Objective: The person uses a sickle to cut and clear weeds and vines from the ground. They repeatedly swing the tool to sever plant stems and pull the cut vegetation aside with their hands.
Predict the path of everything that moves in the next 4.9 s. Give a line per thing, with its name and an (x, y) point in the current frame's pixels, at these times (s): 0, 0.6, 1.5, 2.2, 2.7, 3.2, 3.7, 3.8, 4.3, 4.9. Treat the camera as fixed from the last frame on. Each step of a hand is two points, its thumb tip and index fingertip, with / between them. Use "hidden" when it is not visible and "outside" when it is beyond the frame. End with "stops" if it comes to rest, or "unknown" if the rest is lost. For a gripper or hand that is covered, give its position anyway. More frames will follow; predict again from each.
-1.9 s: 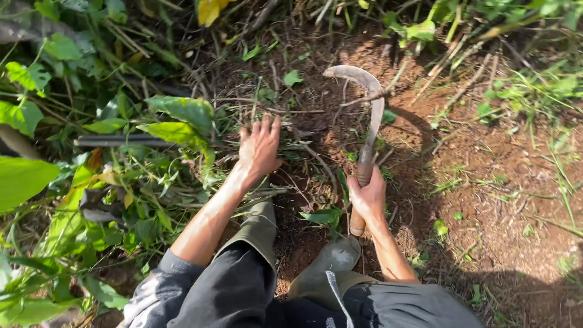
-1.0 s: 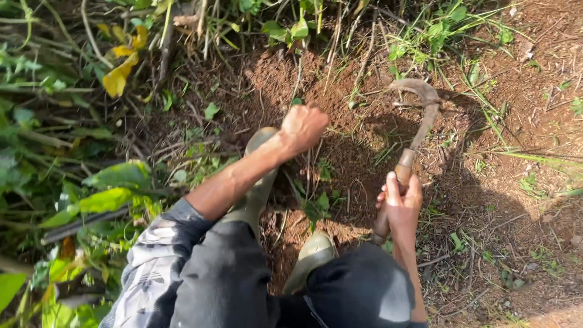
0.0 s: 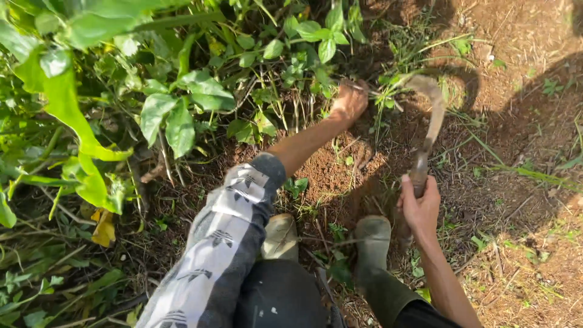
curved sickle with wooden handle: (427, 146) (421, 148) (429, 135) (423, 151) (415, 136) (449, 140) (454, 140) (446, 142) (452, 128) (400, 172)
bunch of leafy weeds and grass: (383, 91) (368, 100) (365, 104) (356, 122) (348, 120) (343, 110) (345, 96) (339, 99) (326, 96) (302, 101)
left hand: (354, 104)/(363, 92) (348, 106)/(343, 106) (349, 112)/(346, 117) (329, 132)/(340, 119) (334, 134)/(329, 132) (322, 124)/(323, 121) (348, 136)/(347, 111) (366, 132)/(367, 108) (357, 96)/(361, 91) (325, 98)/(318, 108)
right hand: (407, 176)/(409, 181) (410, 176)/(407, 185) (410, 164)/(410, 163) (408, 187)/(408, 181) (394, 165)/(394, 167) (423, 171)/(427, 176) (426, 170)/(426, 173) (423, 171)/(421, 171) (425, 159)/(426, 156) (394, 201)/(393, 200)

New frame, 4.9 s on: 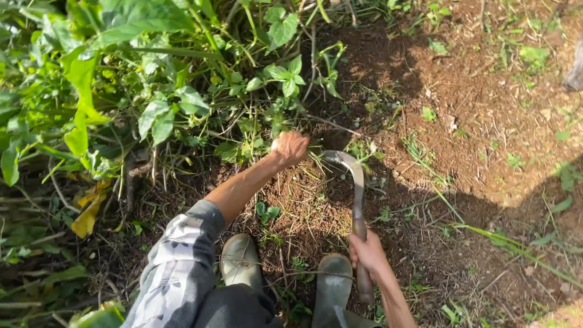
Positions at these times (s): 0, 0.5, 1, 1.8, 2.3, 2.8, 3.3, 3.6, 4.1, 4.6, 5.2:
curved sickle with wooden handle: (358, 211) (338, 203) (336, 194) (328, 177) (305, 161) (336, 185) (312, 204) (314, 167) (293, 138) (285, 152) (293, 172)
bunch of leafy weeds and grass: (291, 146) (250, 142) (268, 146) (263, 168) (260, 172) (248, 190) (203, 168) (217, 162) (186, 164) (193, 184) (175, 218)
left hand: (304, 142)/(298, 149) (252, 146)/(248, 147) (287, 153)/(289, 129) (265, 162)/(270, 163) (270, 162)/(275, 165) (263, 189)/(266, 185) (225, 162)/(187, 137) (236, 160)/(239, 155) (219, 133)/(215, 114) (219, 172)/(213, 152) (216, 195)/(217, 194)
right hand: (349, 239)/(349, 238) (335, 237)/(337, 233) (332, 225)/(340, 221) (326, 207)/(330, 203) (316, 184)/(318, 174) (330, 216)/(336, 213) (317, 238)/(324, 232) (306, 199)/(320, 194) (297, 173)/(300, 165) (291, 181)/(296, 175) (311, 201)/(310, 193)

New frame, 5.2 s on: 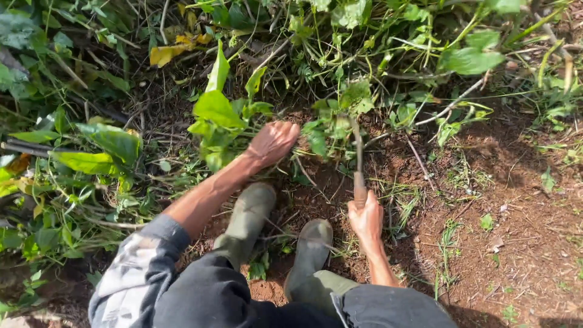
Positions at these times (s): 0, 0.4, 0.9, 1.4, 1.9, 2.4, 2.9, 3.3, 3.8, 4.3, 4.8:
curved sickle with wooden handle: (359, 171) (414, 141) (396, 152) (395, 155) (394, 161) (380, 153) (374, 146) (422, 135) (362, 157) (353, 175) (358, 187)
bunch of leafy weeds and grass: (246, 123) (296, 122) (318, 104) (303, 126) (292, 123) (289, 134) (289, 110) (291, 118) (285, 125) (273, 130) (270, 130)
left hand: (290, 134)/(289, 134) (334, 141)/(345, 135) (351, 101)/(359, 89) (334, 137)/(335, 132) (317, 137)/(319, 133) (302, 158)/(304, 160) (329, 109)/(348, 85) (333, 115)/(335, 114) (311, 127)/(313, 128) (289, 137)/(291, 137) (276, 135)/(279, 139)
right hand: (352, 205)/(356, 198) (388, 174)/(394, 166) (375, 178)/(383, 182) (374, 185)/(379, 180) (372, 188)/(377, 183) (362, 183)/(367, 175) (357, 180)/(364, 175) (374, 169)/(375, 165) (351, 189)/(354, 184) (343, 209)/(350, 203) (346, 221)/(352, 211)

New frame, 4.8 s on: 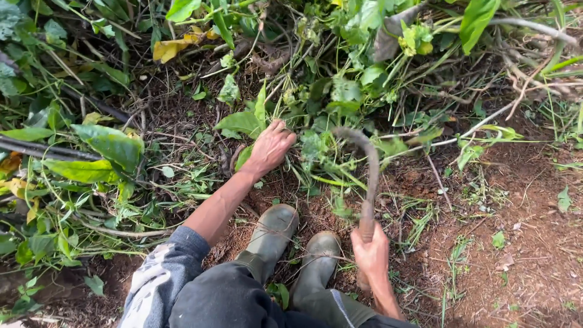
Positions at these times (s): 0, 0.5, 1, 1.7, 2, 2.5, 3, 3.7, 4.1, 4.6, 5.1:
curved sickle with wooden handle: (369, 200) (346, 148) (352, 146) (314, 156) (322, 166) (325, 179) (326, 193) (363, 174) (372, 172) (352, 180) (338, 188)
bunch of leafy weeds and grass: (278, 132) (279, 136) (279, 138) (272, 131) (269, 130) (269, 136) (263, 137) (265, 146) (257, 146) (205, 152) (212, 146)
left hand: (285, 139)/(287, 142) (292, 156)/(298, 152) (297, 167)/(298, 161) (267, 151)/(269, 140) (262, 146)/(265, 143) (243, 155)/(253, 149) (219, 151)/(227, 145) (307, 186)/(305, 118) (290, 161)/(290, 158) (242, 165)/(249, 164) (251, 180)/(264, 166)
right hand: (355, 235)/(362, 225) (342, 176)/(350, 176) (336, 179)/(347, 176) (314, 184)/(324, 183) (320, 192)/(326, 191) (329, 202)/(334, 205) (327, 214)/(330, 218) (345, 198)/(346, 207) (356, 198)/(359, 206) (340, 203)/(341, 211) (332, 217)/(333, 220)

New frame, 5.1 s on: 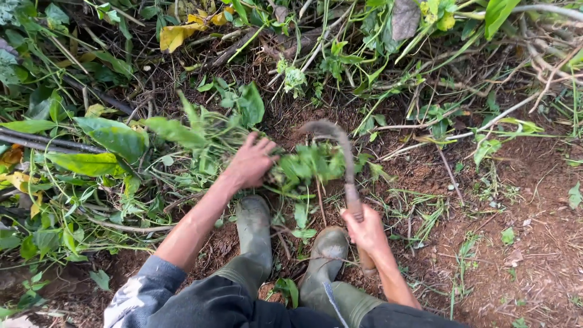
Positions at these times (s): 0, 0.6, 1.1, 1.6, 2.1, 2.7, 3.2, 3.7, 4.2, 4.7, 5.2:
curved sickle with wooden handle: (351, 185) (423, 168) (451, 180) (438, 169) (448, 162) (469, 170) (404, 171) (403, 186) (447, 196) (439, 196) (457, 220)
left hand: (261, 177)/(275, 162) (312, 176)/(306, 155) (424, 117)/(434, 112) (390, 95)/(388, 88) (387, 104)/(386, 103) (386, 109)/(384, 107) (364, 122)/(362, 118) (339, 131)/(344, 131) (391, 125)/(399, 113) (401, 136)/(395, 131) (397, 120)/(387, 124)
right hand: (345, 214)/(346, 218) (400, 190)/(399, 195) (415, 198)/(414, 202) (413, 187)/(413, 198) (415, 178)/(413, 193) (423, 182)/(416, 196) (387, 194)/(385, 196) (383, 210)/(382, 211) (417, 212)/(415, 218) (412, 212)/(412, 215) (413, 219)/(414, 213)

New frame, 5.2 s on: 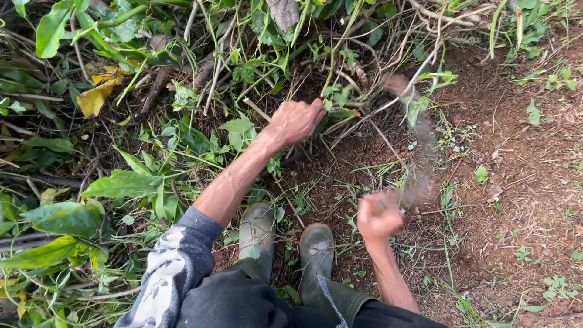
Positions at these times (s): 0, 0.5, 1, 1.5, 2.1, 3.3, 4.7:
curved sickle with wooden handle: (410, 187) (395, 167) (385, 194) (400, 189) (367, 192) (371, 158) (339, 141)
long pale vine stem: (405, 91) (405, 91) (405, 91) (402, 96) (336, 147) (350, 143) (305, 172)
left hand: (319, 111)/(314, 118) (303, 160)/(294, 150) (377, 140)/(381, 106) (347, 142)/(347, 138) (293, 148)/(298, 145) (330, 147)/(324, 147) (265, 178)/(262, 158)
right hand: (371, 198)/(369, 193) (373, 193)/(372, 203) (359, 217)/(359, 221) (376, 209)/(374, 215) (356, 218)/(356, 222) (359, 193)/(364, 195) (328, 171)/(333, 179)

